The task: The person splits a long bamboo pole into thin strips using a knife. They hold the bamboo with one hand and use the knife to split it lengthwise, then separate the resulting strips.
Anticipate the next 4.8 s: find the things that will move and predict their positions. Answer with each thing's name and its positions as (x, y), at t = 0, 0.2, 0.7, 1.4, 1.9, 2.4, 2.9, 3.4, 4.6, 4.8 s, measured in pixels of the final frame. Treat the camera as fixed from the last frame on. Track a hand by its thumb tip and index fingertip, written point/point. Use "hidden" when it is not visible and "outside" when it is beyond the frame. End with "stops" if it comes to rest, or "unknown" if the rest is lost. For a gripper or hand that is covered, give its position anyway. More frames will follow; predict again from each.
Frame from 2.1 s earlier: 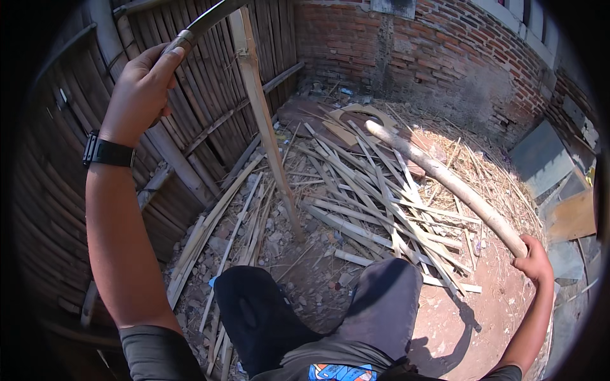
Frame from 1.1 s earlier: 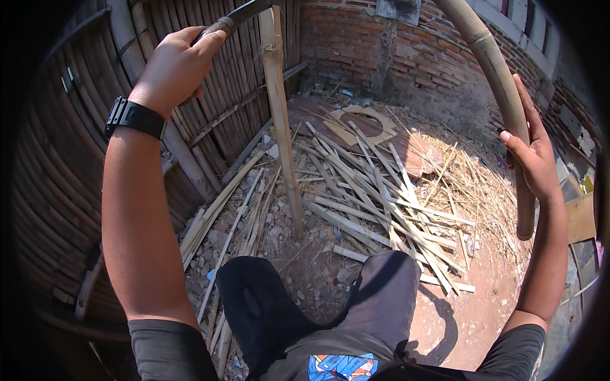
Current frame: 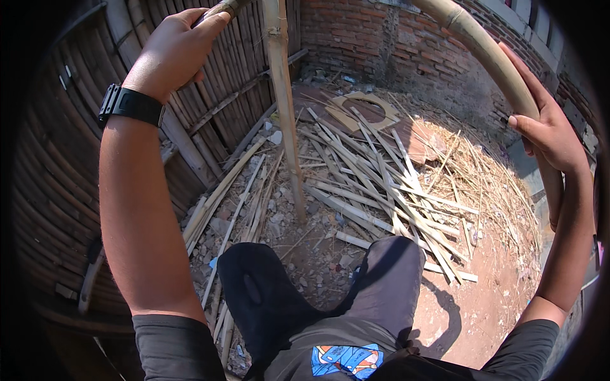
large knife with wooden handle: (233, 4) outside outside (233, 1) (234, 5) (232, 15) (235, 14) (241, 11) (219, 27) (227, 27)
thick round bamboo stick: (498, 67) (474, 52) (518, 26) (545, 43) (506, 51) (464, 67) (545, 55) (466, 71) (518, 53) (457, 74)
left hand: (229, 14)/(216, 16) (217, 11)/(209, 18) (231, 18)/(223, 23) (216, 19)/(209, 29) (220, 23)/(213, 32) (226, 22)/(213, 31) (225, 24)/(217, 28) (227, 24)/(204, 40) (187, 57)/(188, 44) (187, 64)/(188, 51)
right hand: (515, 114)/(507, 50) (518, 134)/(497, 57) (526, 103)/(526, 32) (528, 69)/(530, 22) (524, 109)/(518, 40) (488, 141)/(477, 63) (527, 82)/(534, 42) (496, 133)/(488, 64) (502, 96)/(502, 40) (499, 148)/(471, 73)

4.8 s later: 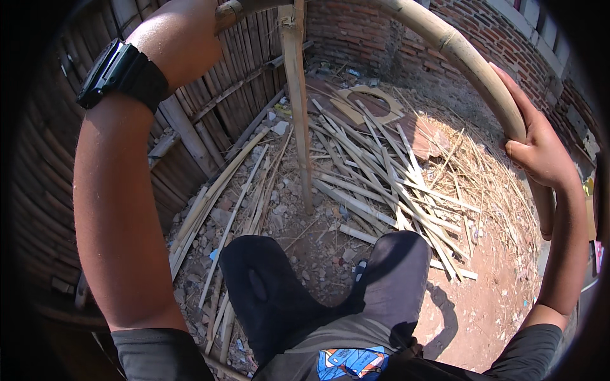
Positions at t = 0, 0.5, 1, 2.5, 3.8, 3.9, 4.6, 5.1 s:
large knife with wooden handle: (248, 5) (260, 7) (253, 8) (268, 32) (282, 37) (274, 42) (284, 55) (294, 64)
thick round bamboo stick: (479, 71) (570, 83) (486, 68) (469, 84) (564, 116) (521, 71) (547, 74) (440, 100)
long wide bamboo slat: (297, 100) (307, 99) (300, 99) (306, 100) (316, 100) (304, 105) (312, 102) (316, 106)
left hand: (202, 41)/(203, 28) (216, 43)/(219, 28) (206, 49)/(208, 37) (230, 75)/(226, 61) (249, 76)/(247, 61) (243, 81)/(243, 64) (248, 92)/(244, 77) (263, 97)/(260, 89)
right hand: (516, 147)/(492, 72) (553, 71)/(557, 54) (519, 138)/(506, 60) (501, 150)/(479, 78) unknown

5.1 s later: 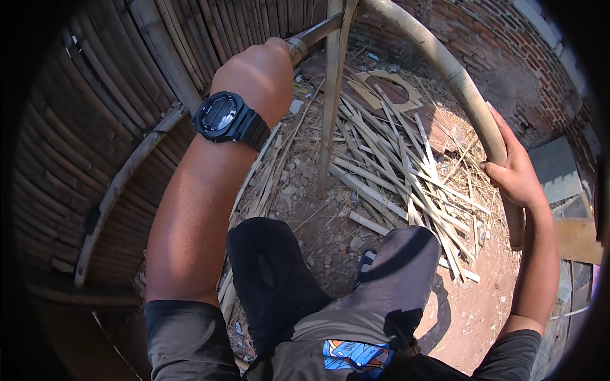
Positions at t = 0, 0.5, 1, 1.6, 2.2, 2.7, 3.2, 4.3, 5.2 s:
large knife with wooden handle: (311, 37) (293, 34) (302, 49) (310, 51) (305, 54) (314, 62) (325, 68) (294, 57) (292, 64)
thick round bamboo stick: (467, 95) (550, 85) (468, 96) (453, 107) (550, 97) (446, 98) (537, 84) (430, 110) (421, 112)
long wide bamboo slat: (333, 86) (318, 82) (325, 77) (329, 86) (324, 81) (328, 82) (337, 79) (318, 84) (314, 87)
left hand: (273, 72)/(269, 63) (256, 74)/(250, 58) (263, 90)/(256, 78) (271, 87)/(268, 76) (265, 92)/(264, 84) (278, 96)/(274, 91) (289, 102)/(284, 98) (258, 89)/(253, 76) (262, 97)/(257, 83)
right hand: (494, 167)/(489, 107) (522, 101)/(532, 76) (487, 169)/(491, 104) (479, 179)/(475, 126) (526, 123)/(541, 93) (481, 179)/(477, 125) (517, 165)/(535, 128) (460, 177)/(454, 124) (454, 174)/(445, 125)

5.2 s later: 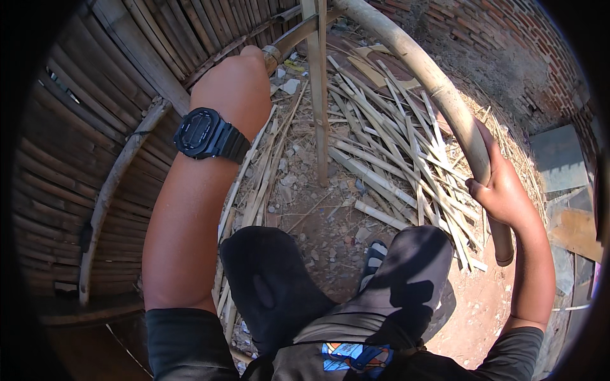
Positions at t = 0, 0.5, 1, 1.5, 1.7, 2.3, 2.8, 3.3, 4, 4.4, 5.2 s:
large knife with wooden handle: (289, 42) (289, 45) (301, 54) (300, 49) (301, 54) (302, 63) (306, 77) (302, 77) (305, 85) (304, 72) (310, 89)
thick round bamboo stick: (450, 103) (553, 102) (455, 105) (567, 99) (513, 84) (531, 87) (438, 108) (554, 85) (426, 88) (458, 81) (518, 72)
left hand: (253, 84)/(245, 68) (249, 93)/(242, 80) (258, 96)/(255, 83) (281, 90)/(256, 88) (283, 98)/(262, 93) (273, 106)/(259, 97) (280, 120)/(268, 109) (277, 123)/(264, 110) (284, 127)/(272, 116) (278, 113)/(268, 104) (291, 130)/(280, 121)
right hand: (484, 181)/(477, 121) (541, 154)/(558, 102) (487, 184)/(480, 123) (546, 141)/(555, 108) (502, 151)/(509, 114) (523, 137)/(525, 107) (471, 184)/(471, 149) (538, 123)/(540, 106) (468, 164)/(466, 135) unknown

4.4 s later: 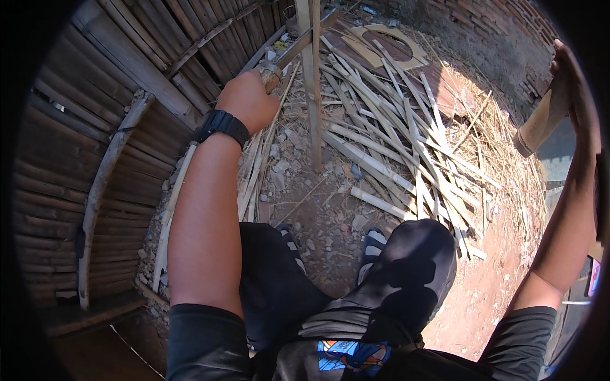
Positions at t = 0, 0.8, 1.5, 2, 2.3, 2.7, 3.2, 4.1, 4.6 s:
large knife with wooden handle: (291, 53) (298, 72) (292, 79) (302, 77) (311, 88) (307, 93) (307, 94) (297, 101) (286, 110)
thick round bamboo stick: (465, 65) (531, 62) (394, 86) (550, 81) (407, 113) (472, 93) (401, 107) (454, 75) (377, 97)
long wide bamboo slat: (311, 59) (313, 55) (305, 56) (316, 68) (323, 71) (321, 67) (321, 72) (310, 80) (296, 70)
left hand: (263, 100)/(252, 90) (278, 118)/(265, 108) (278, 122)/(267, 112) (283, 120)/(271, 110) (295, 128)/(285, 119) (294, 134)/(280, 125) (291, 132)/(281, 124) (285, 144)/(273, 135) (275, 151)/(263, 142)

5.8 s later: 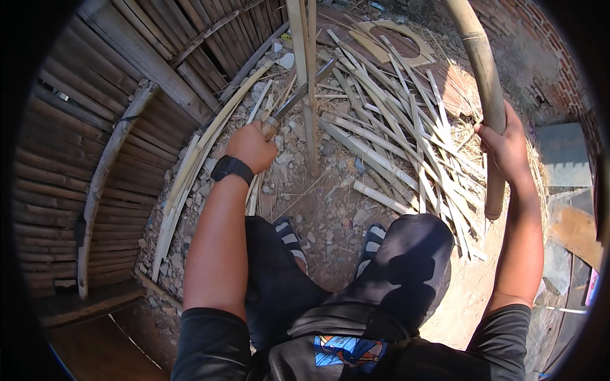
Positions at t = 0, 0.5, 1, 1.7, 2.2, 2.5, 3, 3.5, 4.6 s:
large knife with wooden handle: (291, 102) (285, 104) (284, 101) (297, 105) (300, 102) (307, 108) (294, 101) (291, 105) (299, 110)
thick round bamboo stick: (484, 67) (381, 97) (386, 99) (362, 99) (488, 51) (381, 94) (502, 67) (379, 96) (396, 82)
long wide bamboo slat: (306, 67) (300, 70) (299, 69) (309, 57) (313, 56) (327, 56) (306, 56) (303, 58) (312, 56)
left hand: (268, 142)/(260, 134) (266, 144)/(256, 135) (268, 143)/(255, 127) (292, 144)/(271, 142) (294, 138)/(273, 137) (300, 138)/(279, 137) (289, 137)/(269, 135) (288, 139)/(268, 138) (293, 144)/(274, 140)
right hand: (477, 128)/(484, 102) (419, 161)/(420, 138) (412, 152)/(415, 135) (402, 163)/(403, 145) (464, 106)/(469, 95) (425, 172)/(428, 154) (479, 119)/(486, 111) (425, 170)/(426, 148) (441, 159)/(445, 137)

